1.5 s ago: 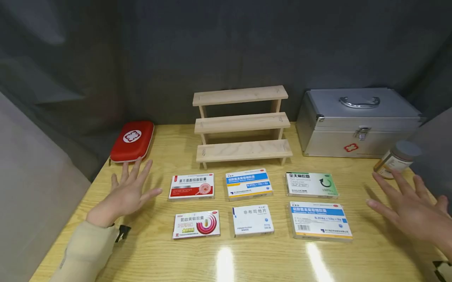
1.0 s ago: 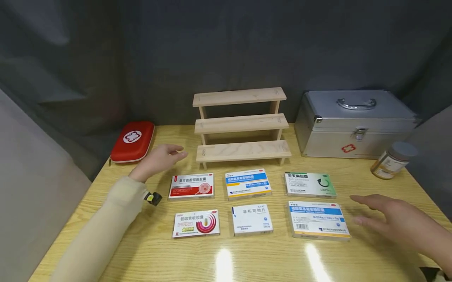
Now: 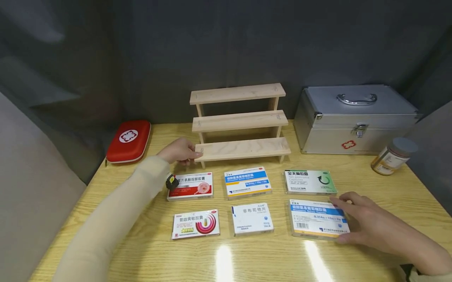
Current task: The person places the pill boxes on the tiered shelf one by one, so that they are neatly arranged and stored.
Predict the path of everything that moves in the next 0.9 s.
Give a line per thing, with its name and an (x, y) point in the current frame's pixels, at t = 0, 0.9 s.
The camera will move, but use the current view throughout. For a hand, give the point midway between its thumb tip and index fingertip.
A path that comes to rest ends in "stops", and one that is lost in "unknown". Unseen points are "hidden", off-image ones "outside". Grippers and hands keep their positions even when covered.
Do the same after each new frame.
blue, white and yellow pill box: (319, 218) (319, 203)
right hand: (334, 216) (335, 203)

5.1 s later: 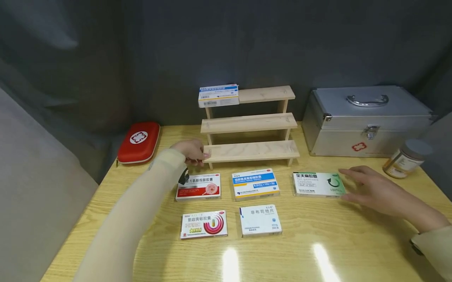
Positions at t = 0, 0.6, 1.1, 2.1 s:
green and white pill box: (319, 184) (320, 184) (323, 186) (298, 100)
right hand: (344, 182) (336, 182) (339, 187) (321, 106)

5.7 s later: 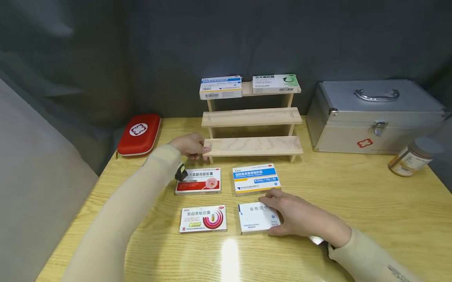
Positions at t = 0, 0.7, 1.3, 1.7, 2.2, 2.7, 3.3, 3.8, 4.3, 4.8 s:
small white pill box: (259, 217) (260, 219) (269, 201) (268, 158) (234, 115) (221, 119) stops
right hand: (269, 213) (270, 215) (278, 199) (277, 159) (246, 117) (233, 117) (232, 114) (232, 114) (244, 114) (263, 131)

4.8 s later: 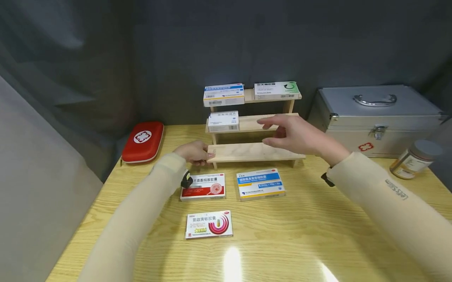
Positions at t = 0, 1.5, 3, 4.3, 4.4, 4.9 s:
blue, white and yellow pill box: (261, 183) (261, 184) (283, 125) (279, 118) stops
right hand: (266, 135) (278, 184) (302, 128) (295, 118) stops

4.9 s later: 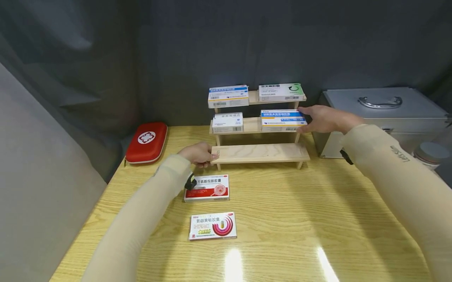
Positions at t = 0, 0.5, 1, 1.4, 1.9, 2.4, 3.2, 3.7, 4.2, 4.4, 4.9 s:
red and white pill box: (207, 188) (207, 188) (207, 188) (207, 188) (207, 188) (207, 188) (214, 189) (245, 178) (252, 158) (246, 155) (236, 153)
right hand: (300, 119) (306, 118) (311, 128) (298, 152) (272, 171) (231, 185) (232, 186) (263, 179) (271, 162) (264, 157) (254, 153)

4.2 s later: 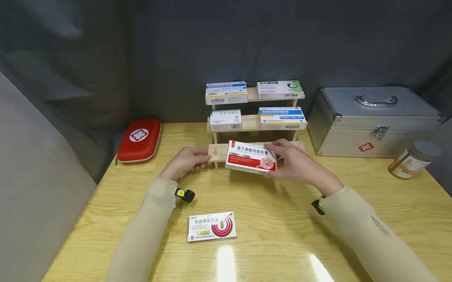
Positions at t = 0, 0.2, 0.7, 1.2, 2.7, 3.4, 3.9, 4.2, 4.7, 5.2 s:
red and white pill box: (251, 157) (245, 153) (235, 151) (232, 150) stops
white pill box with magenta rings: (212, 226) (212, 226) (212, 226) (212, 226) (212, 226) (212, 226) (211, 228) (211, 228) (239, 211) (283, 162)
right hand: (270, 160) (264, 155) (253, 152) (250, 149) (250, 153) (229, 211) (228, 225) (228, 225) (254, 207) (298, 165)

